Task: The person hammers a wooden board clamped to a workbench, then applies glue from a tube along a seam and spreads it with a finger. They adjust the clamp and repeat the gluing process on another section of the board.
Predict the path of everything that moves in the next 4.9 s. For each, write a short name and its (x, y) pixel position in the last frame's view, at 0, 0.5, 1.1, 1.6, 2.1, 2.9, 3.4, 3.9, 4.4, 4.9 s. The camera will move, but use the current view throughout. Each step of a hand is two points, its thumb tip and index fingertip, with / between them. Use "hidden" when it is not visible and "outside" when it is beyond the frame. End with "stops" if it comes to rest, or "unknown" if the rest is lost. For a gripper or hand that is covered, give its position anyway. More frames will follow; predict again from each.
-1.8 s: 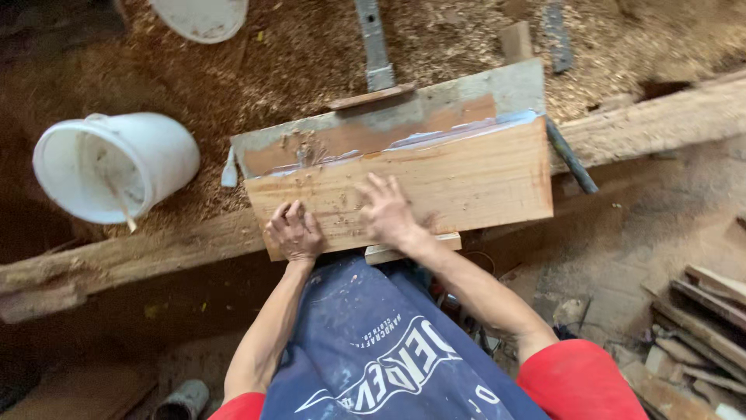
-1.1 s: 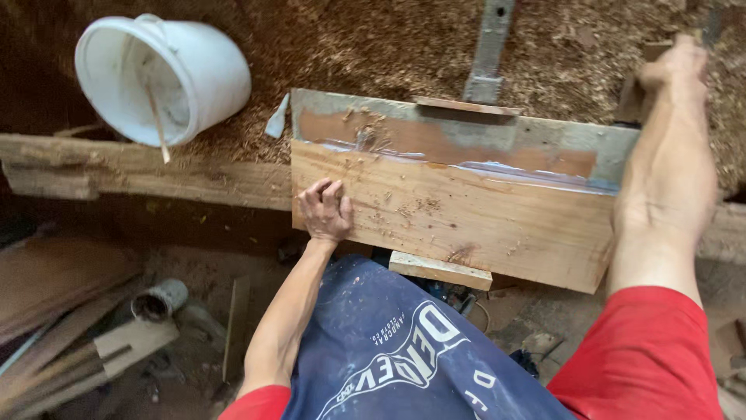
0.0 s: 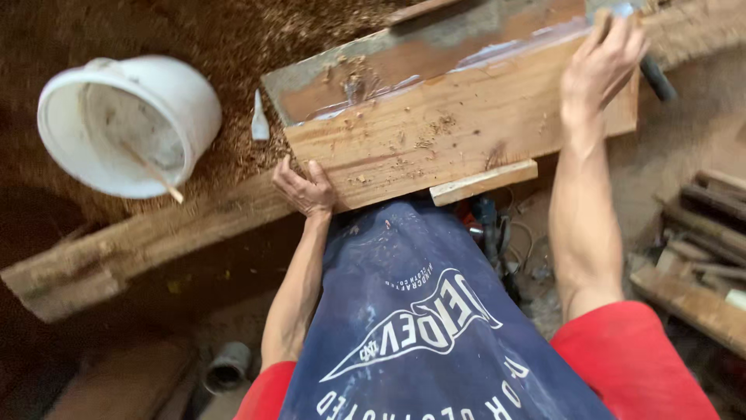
small wooden scrap: (601, 23) (495, 47) (621, 40) (647, 25) (597, 26) (592, 19) (360, 84) (360, 105) (361, 87) (377, 63)
right hand: (596, 29)/(605, 16) (507, 45)/(509, 46) (627, 41)/(642, 26) (644, 32)/(654, 30) (599, 35)/(605, 24) (588, 21)/(592, 23) (374, 87)/(372, 70) (375, 107)/(373, 97) (369, 93)/(379, 90) (384, 65)/(391, 62)

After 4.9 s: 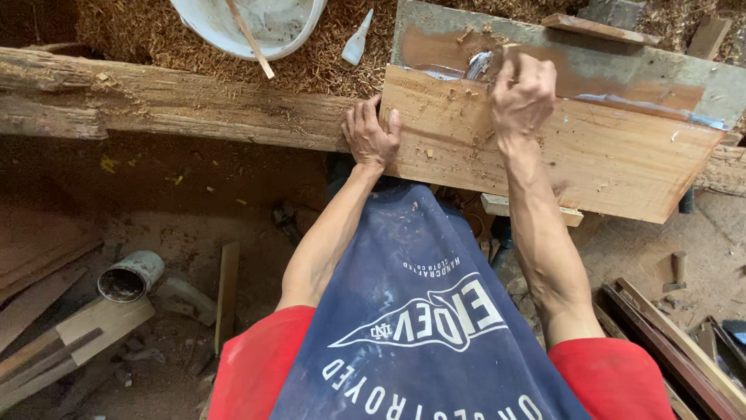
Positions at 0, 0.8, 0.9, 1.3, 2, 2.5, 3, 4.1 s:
small wooden scrap: (508, 56) (470, 74) (494, 50) (492, 30) (468, 76) (496, 91) (378, 71) (464, 65)
right hand: (511, 62)/(516, 63) (483, 77)/(484, 74) (506, 59)/(502, 51) (497, 40)/(494, 37) (478, 84)/(479, 79) (500, 93)/(501, 98) (390, 75)/(396, 71) (466, 70)/(475, 73)

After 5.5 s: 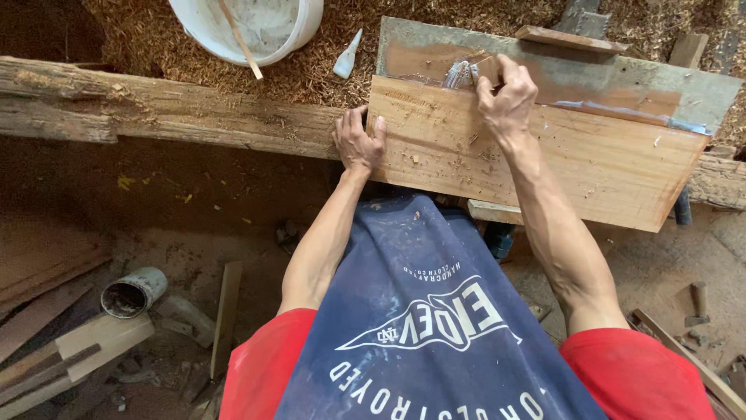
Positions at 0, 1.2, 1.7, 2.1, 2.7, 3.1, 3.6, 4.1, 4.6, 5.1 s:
small wooden scrap: (488, 72) (434, 88) (411, 74) (454, 67) (714, 116) (662, 111) (422, 132) (348, 119) stops
panel of glued wooden boards: (544, 123) (544, 123) (544, 123) (544, 123) (544, 123) (544, 123) (544, 123) (544, 123) (544, 123) (560, 138)
long metal bar clamp: (583, 19) (583, 19) (583, 19) (583, 19) (583, 19) (583, 19) (583, 19) (583, 19) (583, 19) (489, 223)
left hand: (381, 119)/(365, 107) (350, 113)/(349, 104) (366, 138)/(361, 123) (365, 132)/(351, 111) (399, 135)/(373, 107) (387, 128)/(371, 102) (372, 147)/(365, 134) (365, 225)/(357, 229) (486, 265)/(462, 225) (500, 269)/(490, 268)
right hand: (492, 73)/(501, 54) (446, 88)/(444, 97) (427, 73)/(427, 80) (465, 65)/(465, 74) (710, 110)/(701, 118) (658, 104)/(654, 113) (426, 127)/(432, 116) (441, 184)/(435, 186) (571, 204)/(581, 194) (618, 225)/(611, 219)

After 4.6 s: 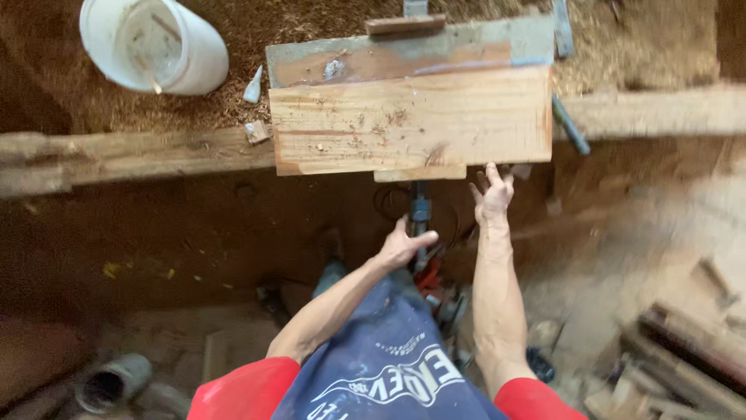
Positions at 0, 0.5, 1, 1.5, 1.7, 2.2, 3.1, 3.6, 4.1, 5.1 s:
panel of glued wooden boards: (410, 99) (443, 105) (478, 78) (372, 70) (351, 62) (349, 73) (423, 115) stops
long metal bar clamp: (420, 208) (441, 212) (555, 188) (423, 135) (401, 108) (408, 106) (411, 115) (410, 119) (413, 111) (413, 111)
small white glue bottle: (253, 87) (253, 87) (253, 87) (253, 87) (253, 87) (253, 87) (253, 87) (253, 87) (253, 87) (273, 95)
left hand: (431, 236)/(408, 213) (447, 240)/(441, 245) (547, 244)/(524, 248) (387, 244)/(363, 245) (362, 246)/(339, 245) (382, 264)/(363, 262) (424, 240)/(417, 246) (417, 232)/(401, 226) (352, 172)/(347, 171) (253, 166)/(253, 165)
right hand: (492, 168)/(503, 163) (519, 160)/(518, 161) (645, 56)/(668, 18) (488, 159)/(483, 158) (411, 171)/(399, 185) (448, 185)/(446, 188) (533, 166)/(545, 166) (532, 161)/(543, 162) (471, 169)/(488, 157) (261, 103)/(262, 102)

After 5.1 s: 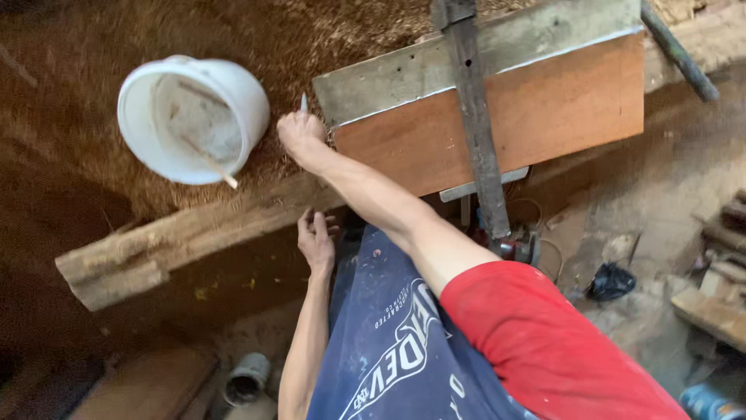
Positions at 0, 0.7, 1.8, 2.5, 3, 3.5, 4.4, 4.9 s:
small white glue bottle: (304, 111) (441, 141) (534, 84) (529, 73) (536, 73) (520, 122) (398, 147) (323, 115)
small white bottle cap: hidden (419, 133) (465, 125) (449, 144) (447, 143) (462, 114) (371, 136) hidden
left hand: (320, 213)/(313, 206) (423, 133)/(424, 124) (470, 122)/(462, 115) (453, 139)/(448, 139) (452, 138)/(448, 141) (460, 114)/(454, 104) (378, 136)/(377, 128) (307, 122)/(285, 94)
right hand: (293, 125)/(292, 122) (438, 152)/(435, 137) (537, 82)/(535, 79) (533, 66)/(526, 59) (540, 68)/(533, 64) (525, 127)/(515, 117) (405, 144)/(394, 138) (324, 122)/(324, 113)

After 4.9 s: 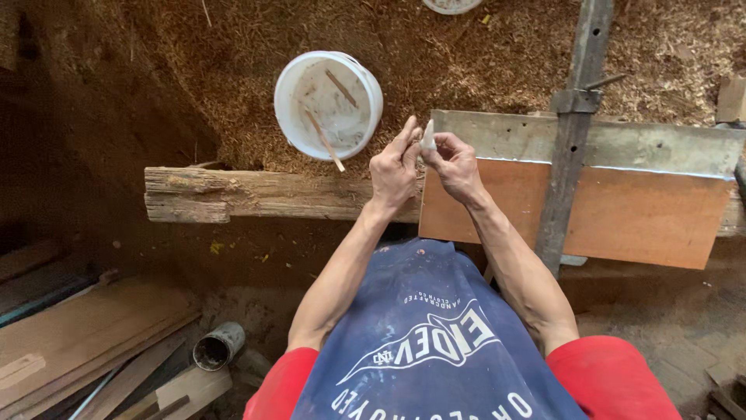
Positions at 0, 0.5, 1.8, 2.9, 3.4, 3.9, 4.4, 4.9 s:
small white glue bottle: (428, 140) (421, 40) hidden hidden hidden hidden hidden (461, 20)
left hand: (417, 143)/(412, 113) (393, 181)/(390, 164) (433, 198)/(417, 200) (433, 199)/(417, 203) (426, 202)/(415, 199) (427, 200)/(414, 201) (427, 197)/(415, 200) (433, 200)/(419, 187)
right hand: (425, 145)/(426, 138) (418, 49)/(430, 3) (524, 183)/(562, 150) (475, 171)/(511, 150) (418, 164)/(422, 145) (500, 159)/(514, 119) (518, 162)/(547, 136) (563, 173)/(569, 151)

